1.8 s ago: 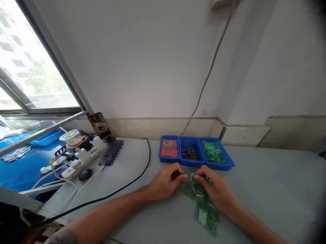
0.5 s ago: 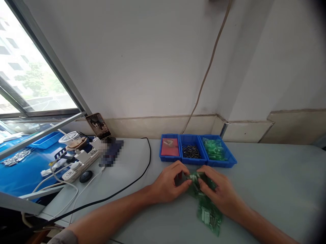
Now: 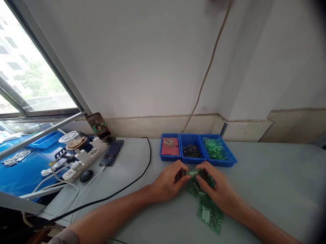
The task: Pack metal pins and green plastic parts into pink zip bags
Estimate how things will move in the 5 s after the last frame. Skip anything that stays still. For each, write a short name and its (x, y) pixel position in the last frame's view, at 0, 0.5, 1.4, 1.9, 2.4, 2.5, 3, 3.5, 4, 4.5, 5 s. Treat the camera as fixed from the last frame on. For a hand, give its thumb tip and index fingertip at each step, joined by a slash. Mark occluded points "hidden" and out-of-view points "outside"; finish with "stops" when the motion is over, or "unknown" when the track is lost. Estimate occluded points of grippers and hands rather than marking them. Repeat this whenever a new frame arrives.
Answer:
left hand: (190, 177)/(187, 177) (188, 178)/(187, 176) (185, 178)/(185, 177) (186, 178)/(186, 176) (187, 180)/(184, 178) (187, 180)/(184, 178) (187, 176)/(187, 164) (188, 171)/(183, 179) (184, 168)/(186, 160) (187, 171)/(183, 177) (182, 170)/(188, 159)
right hand: (198, 175)/(197, 176) (198, 173)/(197, 173) (198, 175)/(196, 175) (198, 175)/(195, 175) (198, 176)/(195, 176) (197, 176)/(195, 176) (197, 171)/(196, 163) (196, 174)/(194, 172) (201, 168)/(199, 167) (199, 170)/(195, 171) (201, 168)/(200, 163)

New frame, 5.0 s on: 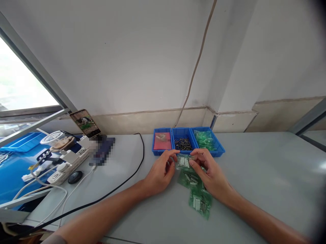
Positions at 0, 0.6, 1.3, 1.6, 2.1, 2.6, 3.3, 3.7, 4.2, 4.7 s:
green zip bag of small parts: (184, 162) (183, 163) (182, 164) (181, 162) (182, 161) (193, 164) (196, 166) (196, 166) hidden hidden
green zip bag of small parts: (188, 179) (188, 179) (188, 179) (188, 179) (188, 179) (188, 179) (188, 179) (188, 181) (183, 166) (183, 162)
left hand: (174, 163)/(179, 152) (179, 164)/(175, 170) (180, 167)/(182, 162) (177, 163)/(179, 162) (175, 163)/(176, 153) (177, 166)/(177, 155) (189, 186)/(193, 177) (194, 203)/(194, 182) (181, 167)/(178, 170) (178, 165)/(178, 165)
right hand: (192, 160)/(191, 156) (189, 163)/(188, 167) (190, 162)/(188, 166) (188, 165)/(187, 167) (191, 164)/(186, 155) (197, 159)/(192, 158) (205, 146)/(204, 148) (203, 148)/(202, 144) (193, 163)/(189, 160) (188, 165)/(190, 170)

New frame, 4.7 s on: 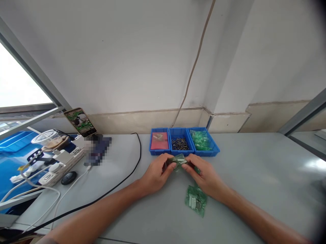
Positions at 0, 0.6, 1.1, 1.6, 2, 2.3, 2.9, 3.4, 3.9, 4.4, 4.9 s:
left hand: (175, 164)/(175, 164) (178, 167)/(175, 168) (177, 167)/(176, 168) (177, 167)/(176, 172) (178, 170)/(177, 171) (178, 169)/(178, 167) stops
right hand: (184, 164)/(187, 169) (186, 165)/(187, 171) (186, 167)/(184, 170) (186, 165)/(182, 166) (188, 167)/(187, 170) (188, 166)/(187, 170) (189, 165)/(189, 170) (190, 164)/(190, 171) (191, 163)/(190, 170) (189, 164)/(187, 169) (187, 167)/(186, 170)

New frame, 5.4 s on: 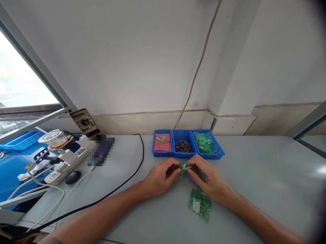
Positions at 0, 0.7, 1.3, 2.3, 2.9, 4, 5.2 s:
left hand: (180, 170)/(180, 171) (180, 170)/(181, 171) (181, 171)/(181, 171) (184, 173)/(180, 172) (184, 176)/(181, 170) (184, 177)/(181, 169) (181, 173)/(179, 172)

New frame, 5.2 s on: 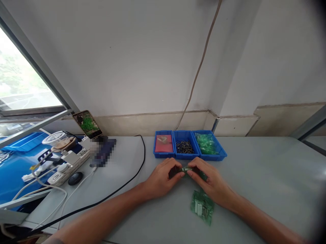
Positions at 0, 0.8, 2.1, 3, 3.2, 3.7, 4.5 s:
right hand: (190, 170)/(187, 171) (190, 170)/(190, 174) (189, 170)/(191, 175) stops

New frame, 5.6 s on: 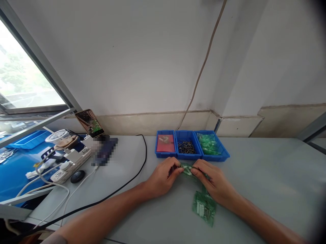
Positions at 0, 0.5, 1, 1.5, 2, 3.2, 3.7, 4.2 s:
right hand: (193, 168)/(195, 177) (192, 170)/(194, 176) (193, 169)/(193, 174) stops

